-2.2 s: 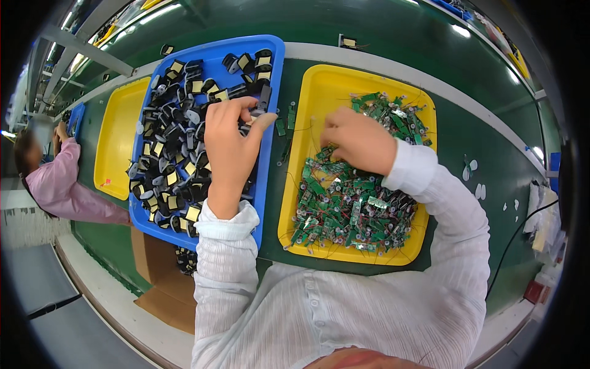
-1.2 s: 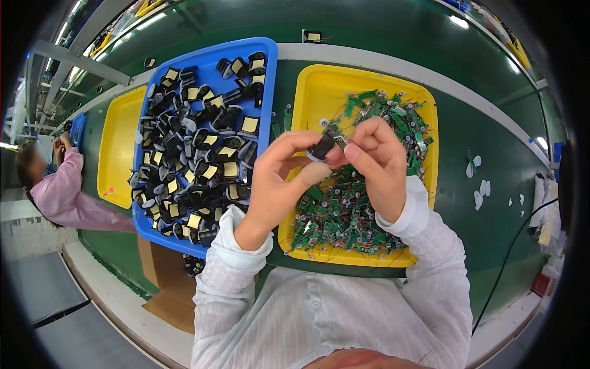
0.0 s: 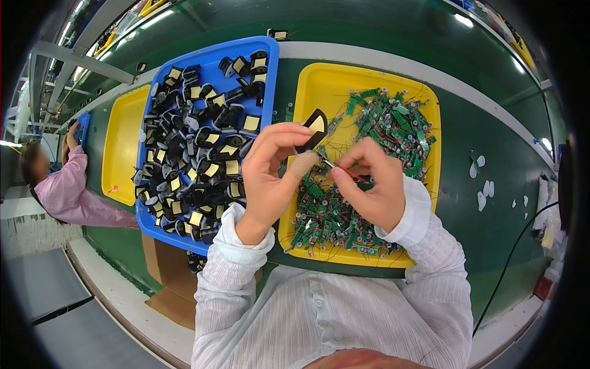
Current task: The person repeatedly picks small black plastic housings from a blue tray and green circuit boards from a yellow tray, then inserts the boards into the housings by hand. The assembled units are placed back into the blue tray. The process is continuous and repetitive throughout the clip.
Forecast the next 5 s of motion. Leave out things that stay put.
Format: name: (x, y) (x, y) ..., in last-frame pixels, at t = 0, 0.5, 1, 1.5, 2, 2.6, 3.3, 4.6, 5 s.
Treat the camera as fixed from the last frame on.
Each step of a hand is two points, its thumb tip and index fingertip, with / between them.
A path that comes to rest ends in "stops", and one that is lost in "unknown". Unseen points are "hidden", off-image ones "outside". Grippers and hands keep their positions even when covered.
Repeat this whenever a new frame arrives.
black plastic housing: (313, 130) (385, 152) (381, 153) (373, 156) (354, 181) (340, 178) (396, 168) (347, 38) (324, 35)
left hand: (316, 159)/(308, 138) (318, 161)/(326, 143) (313, 159)/(318, 146) (321, 170)/(310, 134) (309, 163)/(318, 135) (315, 168)/(315, 142) (315, 170)/(322, 121) (242, 120)/(240, 107) (236, 127)/(231, 120)
right hand: (334, 177)/(343, 165) (332, 167)/(334, 157) (329, 174)/(332, 160) (331, 172)/(331, 158) (339, 169)/(339, 157) (335, 174)/(334, 172) (334, 176)/(343, 171) (362, 45)/(361, 39) (338, 118)/(326, 115)

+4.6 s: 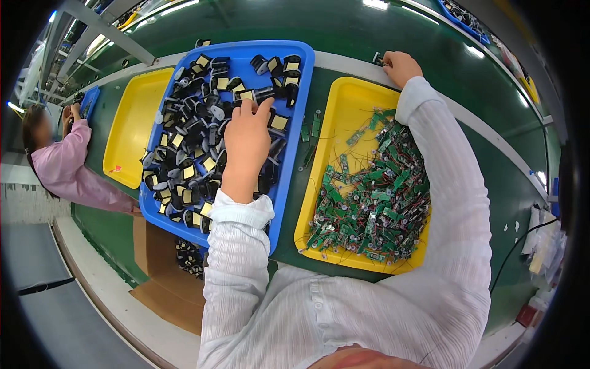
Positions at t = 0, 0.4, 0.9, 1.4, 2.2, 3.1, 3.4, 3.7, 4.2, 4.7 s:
black plastic housing: hidden hidden (246, 117) (355, 150) (357, 153) (358, 153) (358, 154) (359, 152) (360, 154) (355, 161)
green circuit board with wires: (356, 137) (351, 140) (356, 131) (391, 165) (381, 173) (376, 176) (376, 177) (376, 176) (374, 175) (372, 179)
left hand: (267, 119)/(267, 106) (261, 124)/(257, 117) (253, 126)/(247, 115) (348, 177)/(347, 151) (354, 181)/(351, 160) (353, 183)/(350, 163) (353, 184)/(349, 165) (354, 185)/(352, 163) (353, 183)/(353, 164) (345, 179)/(347, 168)
right hand: (385, 66)/(385, 61) (358, 131)/(348, 126) (362, 134)/(363, 128) (372, 173)/(375, 163) (365, 178)/(366, 178) (362, 180)/(363, 184) (362, 181)/(361, 187) (365, 178)/(362, 186) (365, 176)/(361, 183) (375, 186)/(393, 159)

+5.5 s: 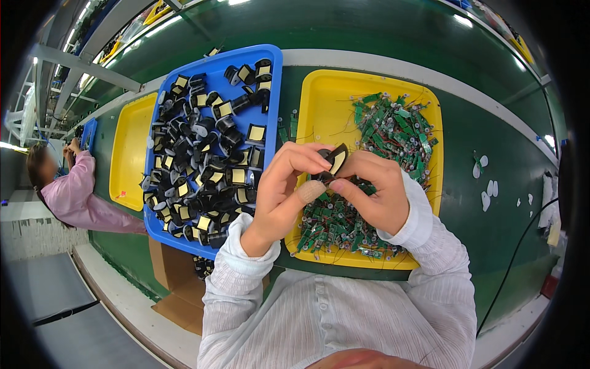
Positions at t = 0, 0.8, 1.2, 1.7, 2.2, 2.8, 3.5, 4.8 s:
black plastic housing: (335, 162) (333, 162) (332, 171) (324, 166) (328, 170) (333, 189) (336, 190) (314, 178)
left hand: (323, 188)/(322, 171) (321, 187)/(323, 166) (318, 192)/(320, 173) (321, 184)/(313, 153) (320, 180)/(318, 143) (312, 178)/(323, 155) (307, 172)/(321, 159) (328, 186)/(329, 139)
right hand: (335, 186)/(337, 180) (336, 185)/(336, 184) (334, 190)/(336, 186) (342, 189)/(331, 176) (345, 197)/(342, 180) (350, 181)/(346, 174) (346, 181)/(345, 174) (340, 190)/(344, 184)

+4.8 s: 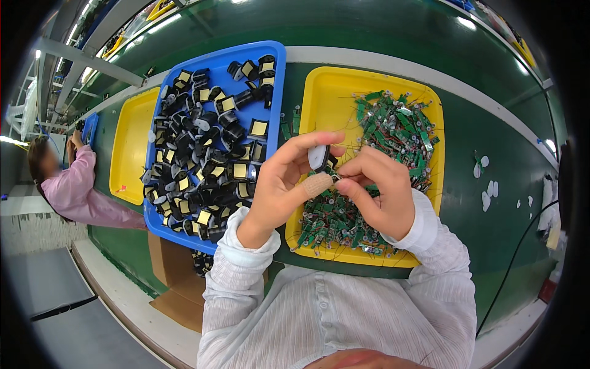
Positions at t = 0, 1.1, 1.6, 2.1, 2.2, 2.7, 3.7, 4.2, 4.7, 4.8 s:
black plastic housing: (322, 160) (358, 39) (326, 42) stops
black plastic housing: hidden hidden hidden (245, 120) (242, 123) (322, 123) (325, 132) (328, 135) (330, 143) (331, 140)
green circuit board with wires: hidden hidden hidden (317, 160) (323, 149) (353, 139) (347, 158) (346, 162) (338, 167) (336, 166)
left hand: (330, 181)/(332, 134) (244, 112)/(241, 98) (255, 121)/(255, 112) (248, 133)/(244, 119) (242, 136)/(240, 124) (310, 146)/(314, 124) (328, 168)/(318, 144) (326, 165)/(318, 147) (321, 167)/(317, 148) (323, 162)/(320, 146)
right hand: (341, 185)/(346, 179) (372, 45)/(373, 39) (336, 157)/(328, 154) (331, 167)/(325, 151) (337, 152)/(330, 128) (364, 140)/(360, 131) (351, 164)/(359, 151) (347, 169)/(356, 152) (341, 174)/(354, 135) (345, 172)/(352, 147)

